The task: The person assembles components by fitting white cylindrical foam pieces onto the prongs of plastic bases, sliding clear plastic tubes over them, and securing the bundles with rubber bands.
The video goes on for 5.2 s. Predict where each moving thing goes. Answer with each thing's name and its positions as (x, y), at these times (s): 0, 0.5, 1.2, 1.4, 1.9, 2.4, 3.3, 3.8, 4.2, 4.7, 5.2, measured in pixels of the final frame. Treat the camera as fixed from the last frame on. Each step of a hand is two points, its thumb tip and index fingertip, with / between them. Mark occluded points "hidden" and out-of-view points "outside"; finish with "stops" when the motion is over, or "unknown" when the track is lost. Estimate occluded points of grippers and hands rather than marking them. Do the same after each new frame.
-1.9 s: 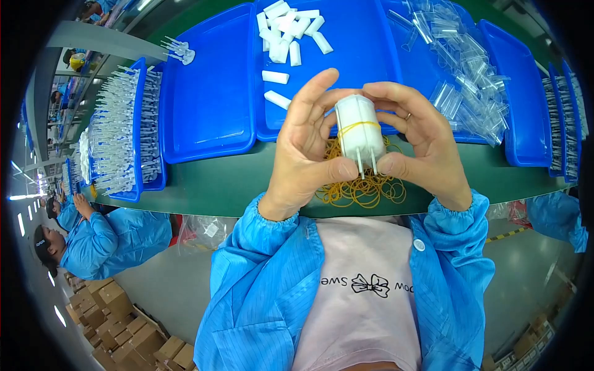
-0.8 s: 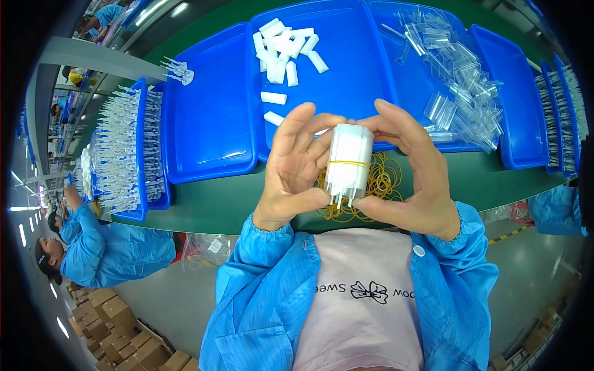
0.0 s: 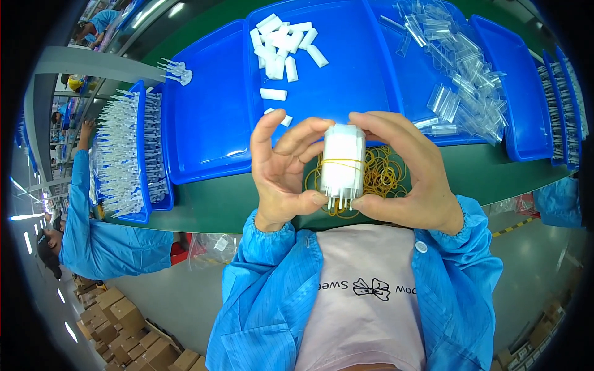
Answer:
rubber-banded foam and tube bundle: (343, 164) (334, 161) (341, 153) (347, 160) (324, 135) outside (189, 22) stops
white pronged plastic base: (185, 77) (185, 77) (185, 77) (185, 77) (185, 77) (185, 77) (177, 78) (224, 143) (309, 222) (309, 218) (283, 222)
white foam piece: hidden hidden hidden hidden hidden hidden hidden hidden (409, 147) (362, 159) (318, 187)
left hand: (330, 204)/(272, 107) (318, 152)/(321, 110) (316, 152)/(345, 115) (325, 154)/(356, 125) (320, 157)/(325, 108) (280, 143)/(271, 109) (179, 80)/(178, 78) (230, 149)/(220, 138) (308, 216)/(306, 203) (312, 219)/(315, 206) (291, 227)/(285, 216)
right hand: (363, 201)/(358, 122) (353, 195)/(346, 127) (361, 204)/(356, 112) (363, 206)/(354, 124) (357, 203)/(368, 103) outside (273, 28)/(268, 26) (341, 59)/(325, 52) (429, 133)/(407, 123) (377, 145)/(371, 141) (326, 171)/(330, 168)

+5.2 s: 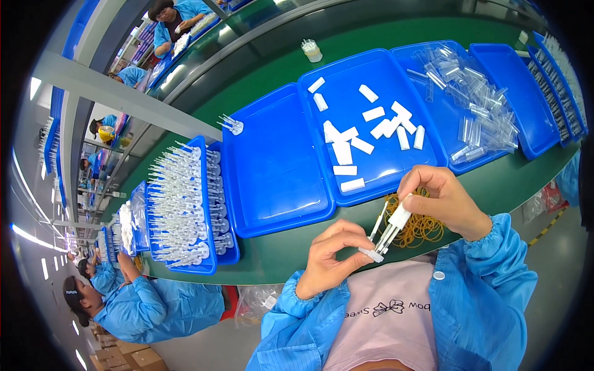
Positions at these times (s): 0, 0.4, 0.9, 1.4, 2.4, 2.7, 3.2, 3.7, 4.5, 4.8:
white pronged plastic base: (372, 252) (373, 258) (329, 238) (343, 245) (401, 218) (400, 213) (397, 205) (402, 207) (398, 192) (362, 183)
white foam piece: (400, 216) (384, 251) (332, 215) (363, 225) (410, 205) (409, 202) (417, 193) (422, 200) hidden hidden
white foam piece: hidden hidden (399, 107) (392, 166) (426, 165) (419, 174) (409, 186) (412, 193) (405, 174) (362, 161)
left hand: (374, 259)/(370, 249) (374, 262)/(358, 230) (329, 246)/(314, 228) (339, 243)/(343, 234) (388, 222)/(398, 210) (387, 219)/(400, 205) (396, 211)/(387, 183) (400, 213)/(392, 197) (393, 202)/(384, 187) (354, 188)/(343, 174)
right hand: (406, 201)/(406, 200) (392, 236)/(393, 231) (399, 104)/(396, 93) (395, 170)/(384, 160) (434, 168)/(422, 162) (428, 169)/(417, 164) (421, 174)/(411, 170) (424, 182)/(417, 179) (417, 163)/(403, 150) (410, 130)/(404, 123)

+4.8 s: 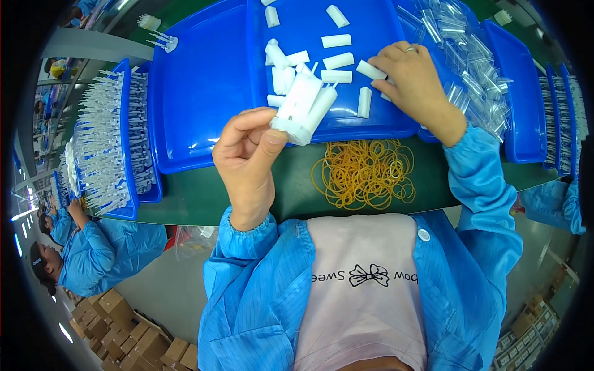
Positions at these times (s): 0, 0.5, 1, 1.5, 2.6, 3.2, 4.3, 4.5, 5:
white pronged plastic base: (291, 131) (327, 151) (341, 164) (340, 167) (333, 150) (359, 168) (348, 160) (342, 158) (311, 136)
white foam piece: (371, 70) (377, 73) (385, 101) (391, 119) (345, 125) hidden hidden hidden hidden
white foam piece: (387, 94) (387, 94) hidden hidden (385, 81) (377, 99) (376, 140) (368, 140) (320, 110)
left hand: (282, 134)/(270, 113) (315, 150)/(316, 134) (334, 165)/(343, 151) (345, 169)/(335, 125) (319, 151)/(324, 134) (348, 170)/(356, 158) (347, 162)/(334, 142) (342, 158)/(329, 139) (307, 140)/(298, 125)
right hand: (378, 72)/(374, 62) (393, 63)/(371, 65) (394, 84)/(378, 84) (399, 99)/(397, 97) (387, 85)/(381, 67) (404, 75)/(369, 61) (388, 134)/(385, 86) (375, 135)/(369, 94) (381, 101)/(365, 93)

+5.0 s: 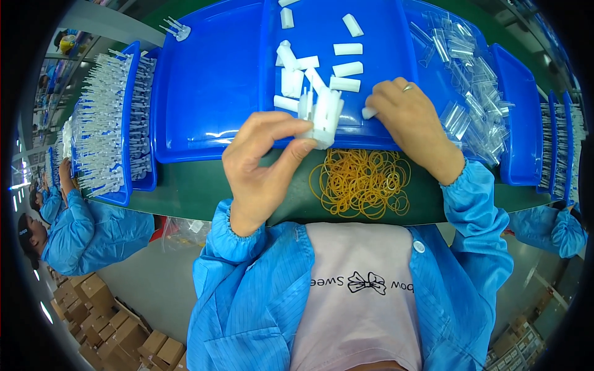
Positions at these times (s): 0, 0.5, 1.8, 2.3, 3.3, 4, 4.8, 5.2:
white pronged plastic base: (316, 140) (362, 171) (355, 167) (301, 145) (333, 160) (341, 171) (350, 156) (357, 165)
white foam piece: (369, 112) (382, 86) (361, 143) hidden hidden hidden hidden hidden
clear plastic tube: hidden hidden hidden (425, 133) (427, 144) (399, 160) (417, 148) (421, 169)
left hand: (312, 143)/(305, 127) (348, 180)/(361, 165) (370, 184)/(343, 99) (275, 127)/(284, 93) (343, 164)/(345, 139) (351, 181)/(360, 162) (353, 174)/(343, 128) (360, 184)/(355, 143)
right hand: (386, 113)/(371, 103) (391, 79)/(371, 62) (362, 172)/(368, 136) (424, 135)/(429, 128) (435, 141)/(445, 103) (403, 173)/(419, 141) (439, 148)/(439, 128) (444, 170)/(450, 159)

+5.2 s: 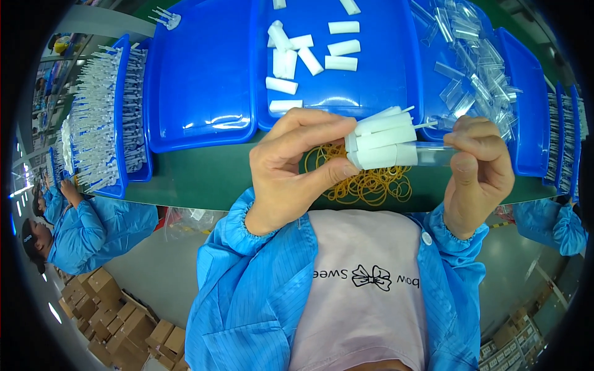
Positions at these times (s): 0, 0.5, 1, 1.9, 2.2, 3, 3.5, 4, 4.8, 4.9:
white pronged plastic base: (354, 148) (366, 164) (349, 151) (337, 144) (336, 146) (325, 148) (329, 151) (345, 149) (335, 134) (323, 127)
clear plastic tube: (424, 154) (402, 174) (381, 163) (377, 158) (376, 158) hidden hidden hidden hidden hidden
clear plastic tube: hidden hidden hidden (447, 121) (442, 117) (412, 136) (412, 140) (417, 149) (375, 143) (366, 134)
left hand: (357, 170)/(351, 125) (365, 185)/(364, 139) (360, 185)/(350, 114) (356, 171)/(340, 118) (358, 176)/(343, 122) (349, 161)/(343, 134) (353, 174)/(313, 99) (351, 171)/(340, 124) (340, 156)/(324, 104) (330, 149)/(308, 92)
right hand: (450, 156)/(456, 143) (418, 177)/(437, 162) (396, 169)/(414, 155) (438, 117)/(462, 81) (424, 133)/(453, 71) (407, 157)/(422, 109) (424, 151)/(424, 113) (434, 147)/(439, 133) (419, 138)/(424, 111) (444, 83)/(440, 57)

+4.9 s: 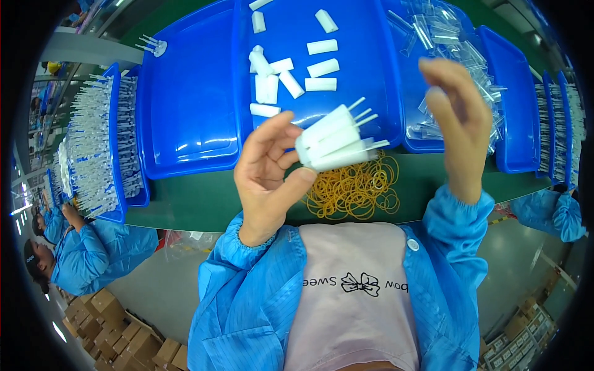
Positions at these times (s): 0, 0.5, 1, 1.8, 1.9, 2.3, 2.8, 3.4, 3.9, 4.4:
white pronged plastic base: (305, 152) (297, 149) (315, 161) (322, 162) (318, 166) (325, 168) (335, 167) (347, 179) (344, 170) (329, 146)
clear plastic tube: (346, 156) (338, 151) (359, 172) hidden hidden hidden hidden hidden hidden hidden
clear plastic tube: hidden (424, 49) (411, 122) (404, 137) (403, 141) (403, 158) (403, 159) (381, 184) (375, 176) (364, 146)
left hand: (312, 173)/(289, 119) (303, 170)/(276, 116) (323, 184)/(297, 134) (341, 180)/(336, 152) (340, 178)/(335, 154) (338, 177)/(341, 155) (340, 192)/(329, 138) (353, 199)/(343, 156) (351, 193)/(341, 146) (330, 162)/(323, 122)
right hand: (422, 97)/(417, 70) (421, 58)/(422, 42) (407, 130)/(419, 88) (386, 152)/(411, 106) (386, 158)/(412, 108) (382, 181)/(412, 134) (427, 154)/(428, 132) (408, 184)/(411, 167) (399, 176)/(404, 159) (436, 66)/(430, 49)

